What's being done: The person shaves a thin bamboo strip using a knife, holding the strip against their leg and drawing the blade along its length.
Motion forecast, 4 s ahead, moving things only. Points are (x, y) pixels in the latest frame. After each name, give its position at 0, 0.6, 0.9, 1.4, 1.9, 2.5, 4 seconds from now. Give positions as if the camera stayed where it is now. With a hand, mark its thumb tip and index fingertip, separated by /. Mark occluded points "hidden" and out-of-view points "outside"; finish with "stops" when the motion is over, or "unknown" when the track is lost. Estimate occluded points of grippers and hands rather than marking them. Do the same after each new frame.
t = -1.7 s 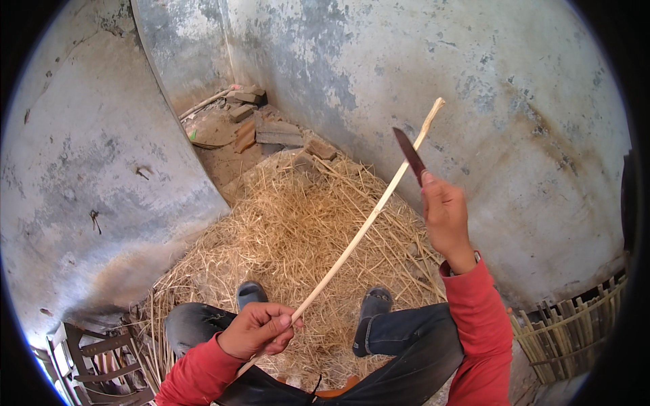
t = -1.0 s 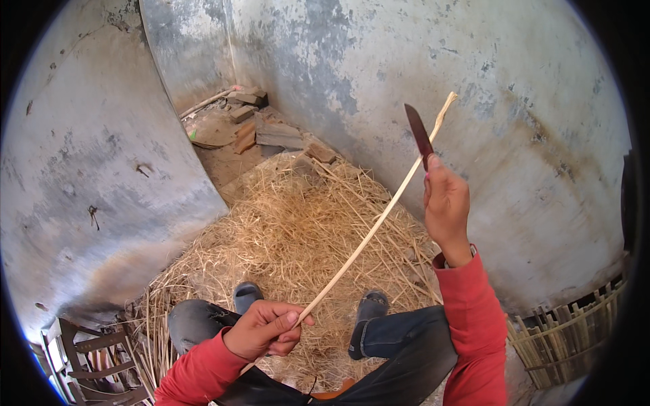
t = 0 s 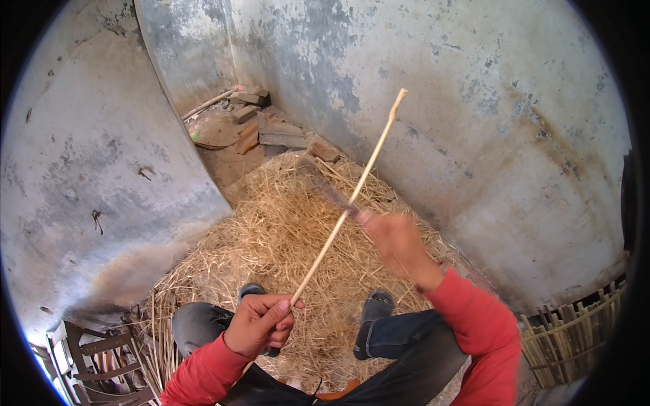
thin bamboo strip: (328, 244) (339, 239) (343, 240) (339, 249) (379, 269) (386, 246) (359, 252)
knife with pink handle: (348, 207) (329, 247) (375, 187) (365, 206) (466, 165) (450, 156) (425, 149)
left hand: (288, 305)/(305, 307) (293, 303)/(309, 303) (294, 306)/(309, 307) (292, 301)/(314, 305) (306, 346)/(326, 335) (314, 339)/(322, 318) (293, 336)/(296, 321)
right hand: (362, 217)/(375, 241) (339, 250)/(351, 267) (375, 202)/(374, 223) (352, 218)/(356, 240) (450, 166)/(440, 176) (455, 161)/(449, 191) (433, 154)/(437, 184)

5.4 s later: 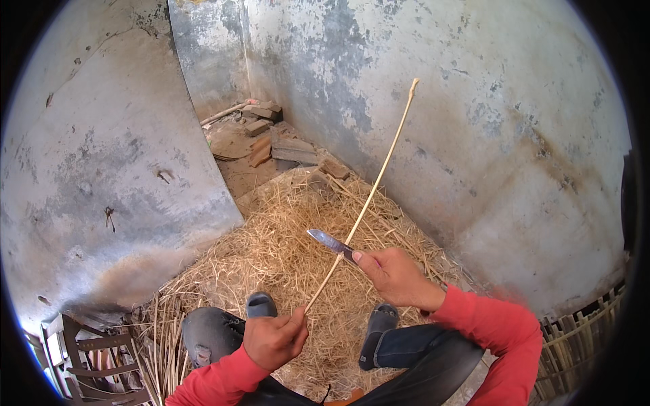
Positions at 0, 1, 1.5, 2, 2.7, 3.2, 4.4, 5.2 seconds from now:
thin bamboo strip: (346, 243) (367, 265) (372, 260) (396, 259) (391, 232) (383, 228) (357, 233) (374, 238)
knife with pink handle: (346, 252) (381, 229) (381, 234) (442, 195) (410, 207) (381, 242) (344, 283) (403, 196)
left hand: (302, 325)/(306, 311) (331, 305)/(332, 288) (334, 289)/(328, 294) (319, 321)/(327, 294) (332, 327)/(339, 295) (322, 325)/(330, 293) (319, 307)/(335, 291) (319, 322)/(335, 301)
right hand: (364, 244)/(385, 265) (367, 246)/(372, 266) (366, 248)/(375, 270) (428, 203)/(410, 218) (419, 208)/(422, 236) (392, 246)/(409, 272) (348, 287)/(370, 289) (402, 201)/(408, 222)

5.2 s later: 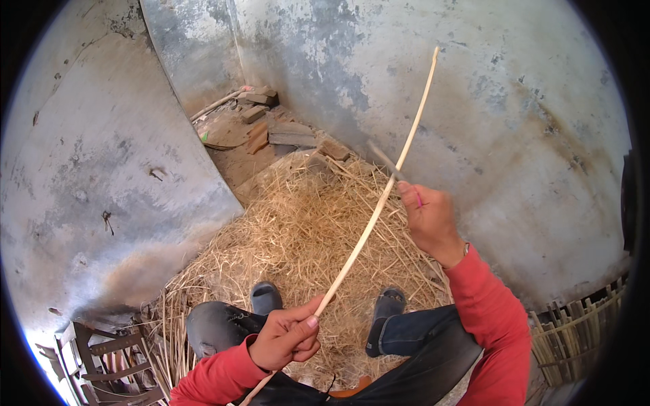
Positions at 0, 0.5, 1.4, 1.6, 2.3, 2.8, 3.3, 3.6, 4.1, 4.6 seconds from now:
thin bamboo strip: (370, 226) (361, 219) (371, 227) (349, 230) (345, 251) (367, 253) (341, 240) (351, 248) (386, 251) (368, 252)
knife with pink handle: (400, 179) (386, 198) (367, 249) (332, 274) (369, 209) (433, 169) (327, 282) (407, 159) (479, 139) (402, 197)
left hand: (312, 318)/(330, 295) (309, 317)/(322, 289) (328, 319)/(341, 294) (325, 310)/(337, 294) (311, 316)/(330, 305) (315, 326)/(334, 319) (306, 307)/(326, 299) (307, 322)/(326, 317) (315, 333)/(335, 326) (309, 328)/(329, 324)
right hand: (399, 185)/(407, 207) (384, 206)/(400, 221) (348, 267)/(349, 264) (328, 295)/(335, 286) (366, 217)/(387, 227) (435, 173)/(437, 194) (325, 293)/(354, 283) (408, 163)/(413, 185) (483, 148)/(469, 174) (409, 194)/(414, 222)

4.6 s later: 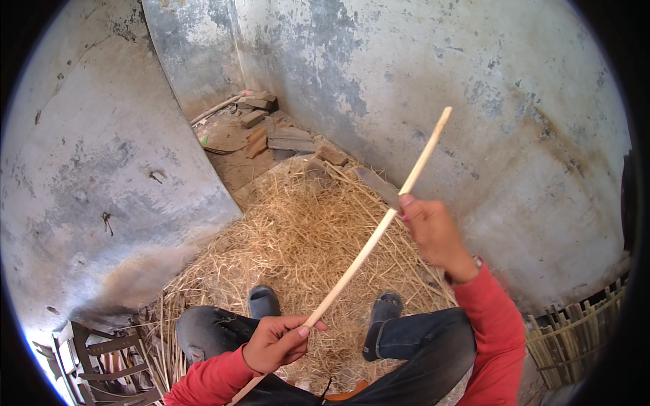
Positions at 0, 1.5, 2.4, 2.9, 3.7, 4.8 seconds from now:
thin bamboo strip: (364, 255) (336, 243) (329, 240) (331, 240) (319, 234) (288, 237)
knife with pink handle: (397, 201) (307, 287) (301, 288) (311, 277) (334, 262) (353, 238)
left hand: (305, 329)/(325, 326) (309, 302)/(320, 278) (308, 300)/(315, 275) (307, 296)/(319, 274) (303, 299)/(306, 263) (278, 280)/(297, 275)
right hand: (404, 197)/(409, 226) (319, 290)/(313, 290) (311, 288)/(309, 295) (324, 275)/(323, 283) (321, 294)/(323, 284) (339, 266)/(347, 268)

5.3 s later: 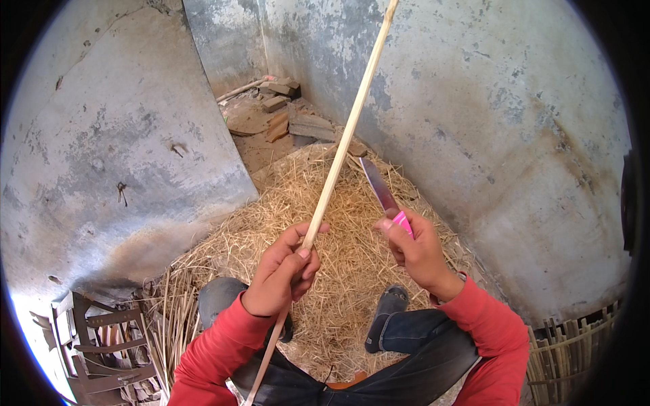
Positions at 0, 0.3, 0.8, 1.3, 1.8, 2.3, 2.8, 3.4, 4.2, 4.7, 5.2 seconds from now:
thin bamboo strip: (324, 200) (382, 231) (374, 228) (368, 241) (360, 235) (360, 228) (384, 226) (369, 224) (314, 207) (378, 226) (391, 227)
knife with pink handle: (392, 208) (420, 199) (403, 194) (381, 217) (339, 255) (336, 258) (408, 194) (357, 235) (343, 271) (408, 201) (417, 192)
left hand: (306, 243)/(325, 228) (331, 278)/(342, 299) (330, 275)/(353, 263) (333, 284)/(351, 263) (329, 276)/(349, 260) (329, 275)/(343, 251) (338, 288)/(350, 269) (332, 281)/(351, 276) (307, 261)/(313, 242) (330, 288)/(351, 279) (336, 298)/(357, 287)
right hand: (382, 227)/(379, 230) (395, 221)/(389, 218) (412, 202)/(408, 218) (391, 219)/(399, 232) (348, 260)/(356, 264) (343, 263)/(342, 272) (396, 204)/(394, 214) (368, 236)/(371, 252) (354, 275)/(355, 268) (377, 221)/(385, 224) (420, 195)/(414, 211)

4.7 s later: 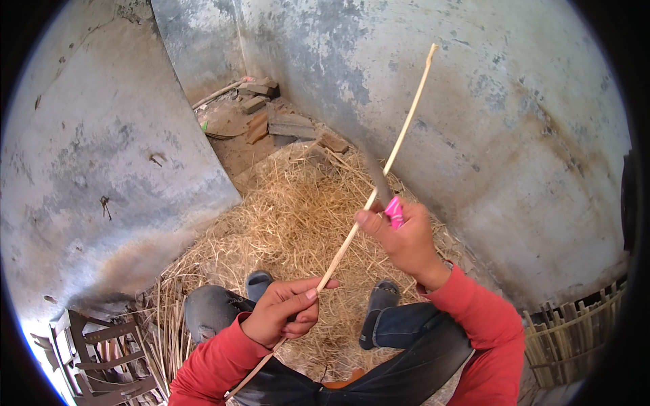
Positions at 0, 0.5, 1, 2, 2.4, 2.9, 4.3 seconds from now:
thin bamboo strip: (356, 225) (371, 225) (360, 224) (357, 229) (339, 235) (353, 225) (397, 254)
knife with pink handle: (387, 198) (396, 188) (363, 208) (371, 207) (333, 244) (355, 232) (483, 164)
left hand: (312, 291)/(334, 281) (319, 301)/(340, 288) (317, 293)/(333, 277) (314, 297)/(337, 284) (307, 291)/(328, 278) (320, 292)/(332, 272) (327, 328)/(351, 320)
right hand: (355, 221)/(364, 223) (399, 191)/(395, 207) (370, 211)/(375, 227) (378, 210)/(388, 228) (342, 247)/(355, 263) (343, 244)/(344, 249) (464, 162)/(445, 161)

